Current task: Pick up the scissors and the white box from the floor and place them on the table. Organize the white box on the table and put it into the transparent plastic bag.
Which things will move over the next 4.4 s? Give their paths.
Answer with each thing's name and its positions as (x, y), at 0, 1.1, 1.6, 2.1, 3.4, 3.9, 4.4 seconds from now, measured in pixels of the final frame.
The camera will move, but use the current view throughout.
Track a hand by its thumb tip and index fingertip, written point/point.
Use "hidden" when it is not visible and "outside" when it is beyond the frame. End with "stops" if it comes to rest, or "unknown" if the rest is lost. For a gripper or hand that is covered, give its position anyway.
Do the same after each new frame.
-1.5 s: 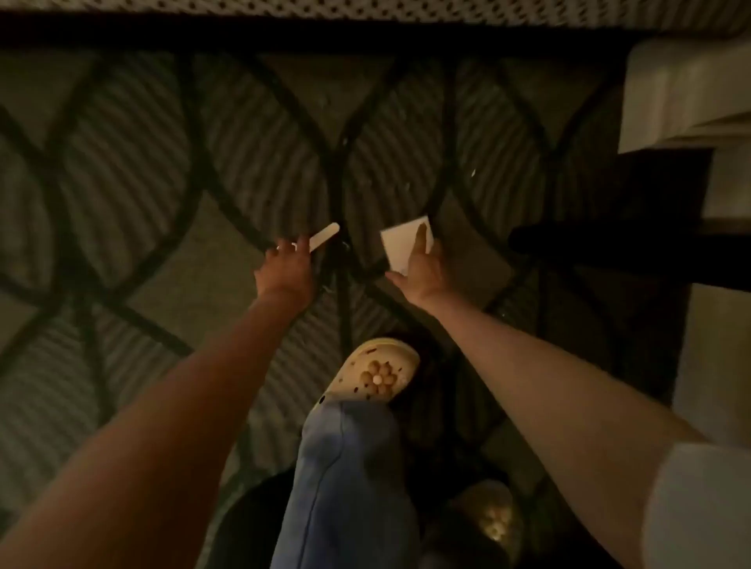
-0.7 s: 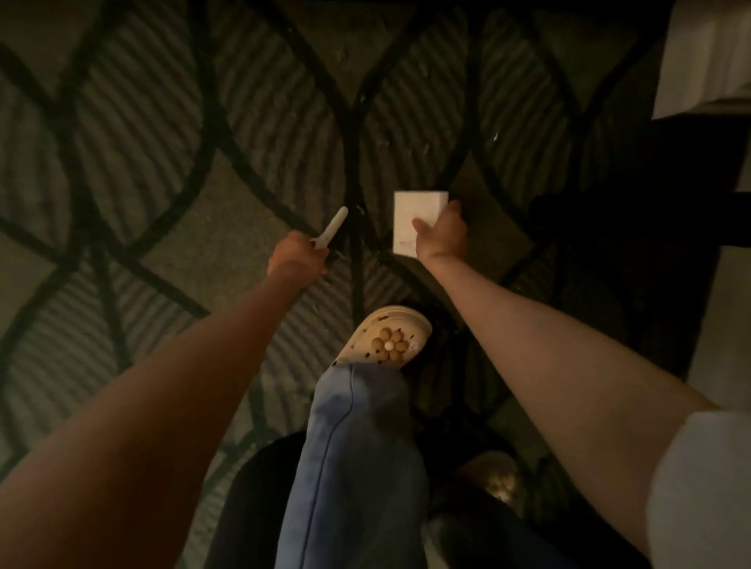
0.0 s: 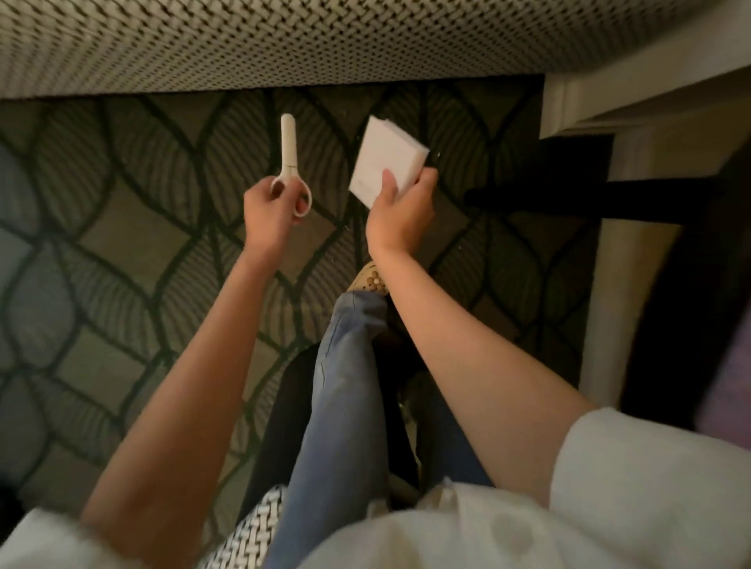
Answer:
white scissors with blade cap: (290, 174) hidden outside outside outside outside outside
white square box: (387, 164) hidden outside outside outside outside outside

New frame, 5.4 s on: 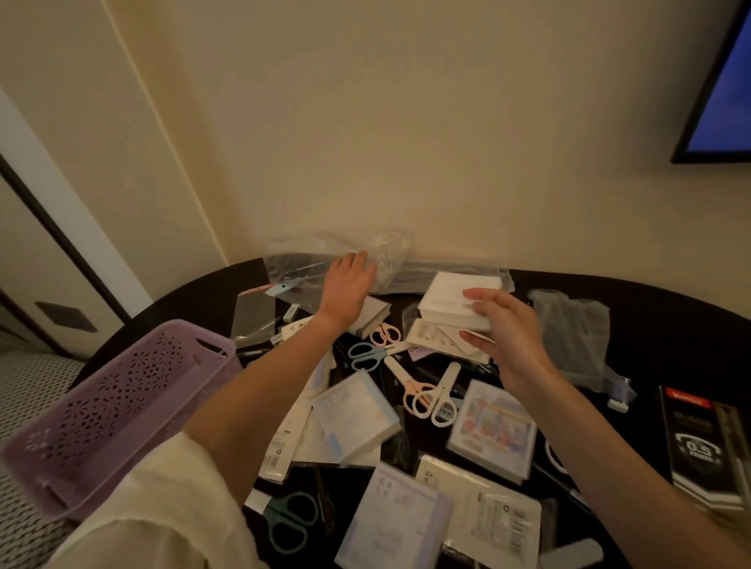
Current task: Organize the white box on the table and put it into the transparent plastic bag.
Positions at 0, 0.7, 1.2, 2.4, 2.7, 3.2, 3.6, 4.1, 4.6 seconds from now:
white square box: (459, 300) (590, 339) (616, 345) (574, 437) (584, 453) (557, 523) (533, 537) (455, 480) (404, 469)
large transparent plastic bag: (340, 263) (412, 289) (372, 251) (389, 378) (411, 402) (414, 435) (412, 441) (408, 435) (403, 420)
left hand: (346, 294)/(361, 276) (348, 321)/(352, 314) (305, 294)/(283, 287) (301, 429)/(279, 412) (307, 424)/(274, 404) (442, 510)/(407, 543) (427, 507)/(415, 548) (439, 506)/(422, 537) (347, 518)/(367, 416)
right hand: (475, 303)/(461, 291) (598, 349)/(598, 340) (628, 349)/(625, 340) (579, 434)/(589, 428) (594, 454)/(599, 447) (582, 503)/(593, 528) (557, 510)/(544, 515) (468, 504)/(445, 467) (433, 500)/(407, 453)

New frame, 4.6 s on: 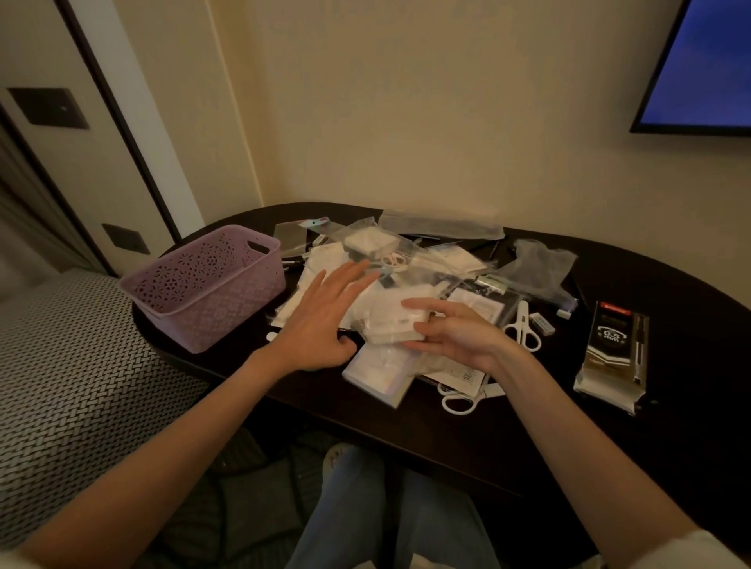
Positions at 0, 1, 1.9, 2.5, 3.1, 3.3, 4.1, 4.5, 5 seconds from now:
white square box: (395, 313) (401, 312) (400, 307) (403, 315) (411, 328) stops
large transparent plastic bag: (399, 285) (403, 297) (400, 292) (406, 301) (390, 315) (390, 315) (404, 306) (405, 301) (416, 299)
white and lavender square box: (383, 370) (383, 370) (378, 362) (472, 342) (459, 280) (444, 278) (489, 337) (471, 347) (455, 334)
left hand: (353, 339)/(375, 271) (367, 327)/(366, 304) (370, 317)/(368, 300) (381, 323)/(375, 301) (411, 268)/(415, 302) (421, 281)/(420, 290) (422, 351)/(403, 314) (417, 351)/(402, 318) (413, 314)/(408, 316)
right hand: (413, 329)/(399, 306) (449, 337)/(432, 342) (385, 357)/(424, 347) (478, 315)/(484, 310) (476, 287)/(480, 280) (460, 293)/(464, 281) (508, 323)/(515, 319) (489, 332)/(490, 322) (474, 327)/(472, 321)

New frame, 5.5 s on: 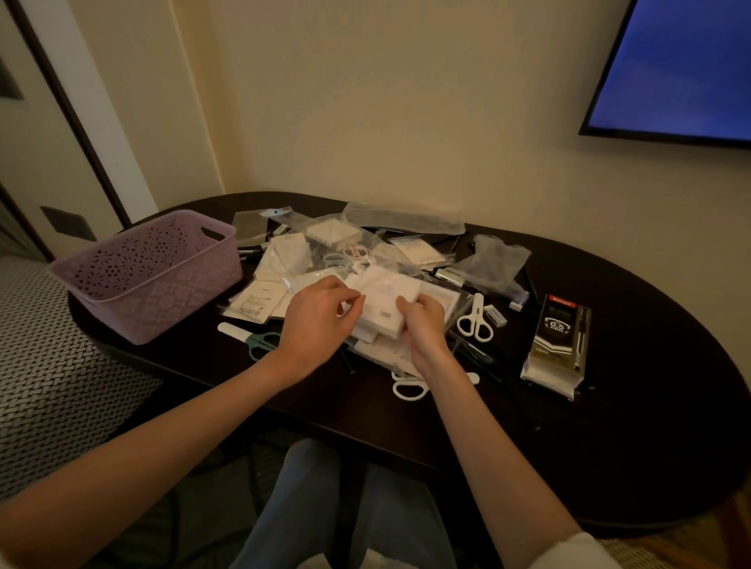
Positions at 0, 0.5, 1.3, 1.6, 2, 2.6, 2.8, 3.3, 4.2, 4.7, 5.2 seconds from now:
large transparent plastic bag: (370, 282) (371, 283) (345, 274) (341, 266) (325, 256) (334, 269) (333, 268) (324, 262) (309, 257) (330, 258) (326, 265)
white and lavender square box: (385, 300) (369, 301) (368, 302) (365, 288) (345, 276) (343, 276) (340, 278) (318, 273) (283, 263) stops
blue square box with picture back: (440, 299) (440, 299) (440, 299) (440, 299) (440, 299) (440, 299) (440, 299) (440, 299) (440, 299) (440, 299) (419, 308)
left hand: (360, 295)/(361, 297) (360, 299)/(358, 303) (358, 294)/(359, 298) (356, 299)/(356, 295) (347, 302)/(349, 295) (351, 305)/(355, 311) (350, 306)/(356, 306) (342, 302)/(346, 296) (308, 263)/(317, 257) (332, 257)/(337, 263) (332, 262)/(338, 271)
right hand: (396, 299)/(400, 293) (383, 303)/(378, 298) (370, 309)/(373, 315) (368, 302)/(367, 305) (356, 295)/(350, 296) (358, 297)/(354, 298) (359, 300)/(356, 293) (330, 285)/(334, 280) (308, 276)/(300, 278) (432, 244)/(417, 239) (415, 325)/(429, 274)

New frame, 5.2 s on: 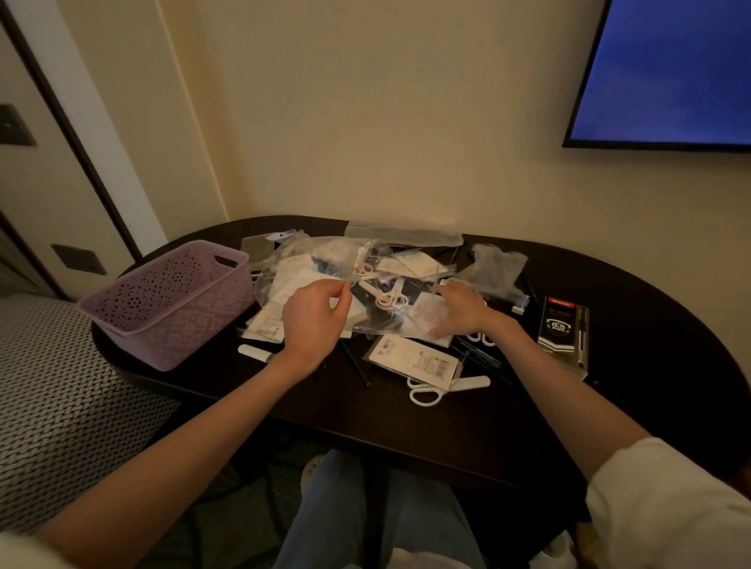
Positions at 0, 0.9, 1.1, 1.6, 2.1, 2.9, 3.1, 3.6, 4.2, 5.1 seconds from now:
white and lavender square box: (299, 282) (306, 295) (307, 296) (310, 299) (316, 299) (298, 295) (291, 293) hidden hidden hidden
blue square box with picture back: (427, 318) (482, 242) (449, 266) (416, 308) (417, 304) (338, 282) (326, 274) (310, 285) (303, 283) (295, 282)
left hand: (346, 281)/(351, 289) (360, 296)/(354, 287) (369, 299)/(366, 297) (377, 304)/(385, 316) (280, 279)/(285, 271) (270, 281)/(261, 272) (266, 280)/(265, 278) (269, 280)/(273, 280) (268, 272)/(274, 274) (267, 278)/(273, 279)
right hand: (424, 334)/(433, 285) (481, 220)/(459, 223) (458, 253)/(442, 252) (431, 290)/(424, 294) (429, 290)/(428, 294) (355, 290)/(352, 287) (340, 288)/(338, 283) (327, 297)/(328, 293) (327, 303)/(334, 294) (349, 274)/(328, 295)

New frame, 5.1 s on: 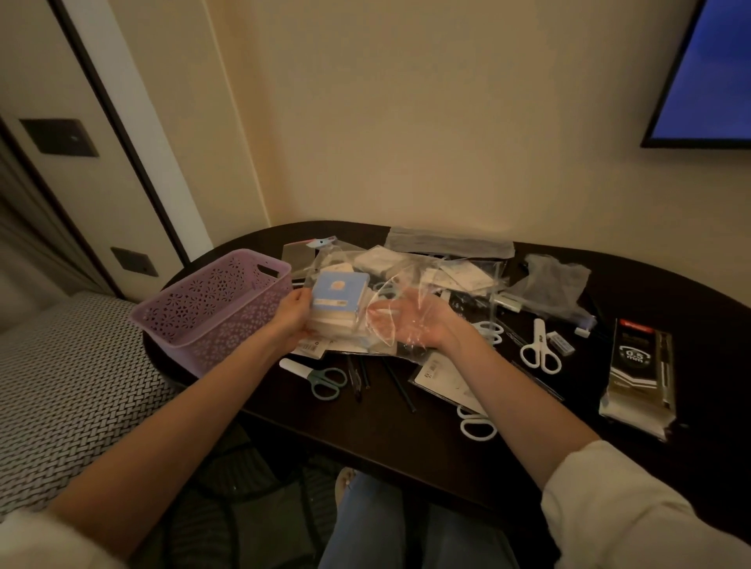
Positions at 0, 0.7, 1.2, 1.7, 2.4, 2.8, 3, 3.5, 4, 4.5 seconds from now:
large transparent plastic bag: (375, 299) (401, 305) (387, 268) (365, 258) (361, 253) (385, 273) (392, 284) (396, 305) (389, 309) (389, 310)
blue square box with picture back: (338, 296) (330, 305) (310, 299) (314, 307) (319, 318) (322, 303) (323, 295) (332, 306) (337, 308) (341, 305)
white and pale blue square box: hidden hidden (384, 328) (373, 323) (452, 273) (536, 206) (510, 200) (461, 278) (448, 308) (411, 320)
left hand: (310, 291)/(315, 291) (421, 327)/(397, 276) (361, 252)/(362, 268) (338, 239)/(342, 250) (333, 233)/(337, 245) (380, 261)/(375, 271) (398, 282)/(388, 291) (403, 306)/(394, 317) (416, 328)/(407, 327) (329, 310)/(313, 290)
right hand: (394, 289)/(372, 311) (489, 321)/(475, 312) (491, 283)/(482, 275) (357, 340)/(393, 315) (454, 265)/(453, 265) (530, 212)/(531, 201) (505, 212)/(506, 200) (469, 286)/(468, 256) (449, 306)/(451, 300) (418, 331)/(409, 317)

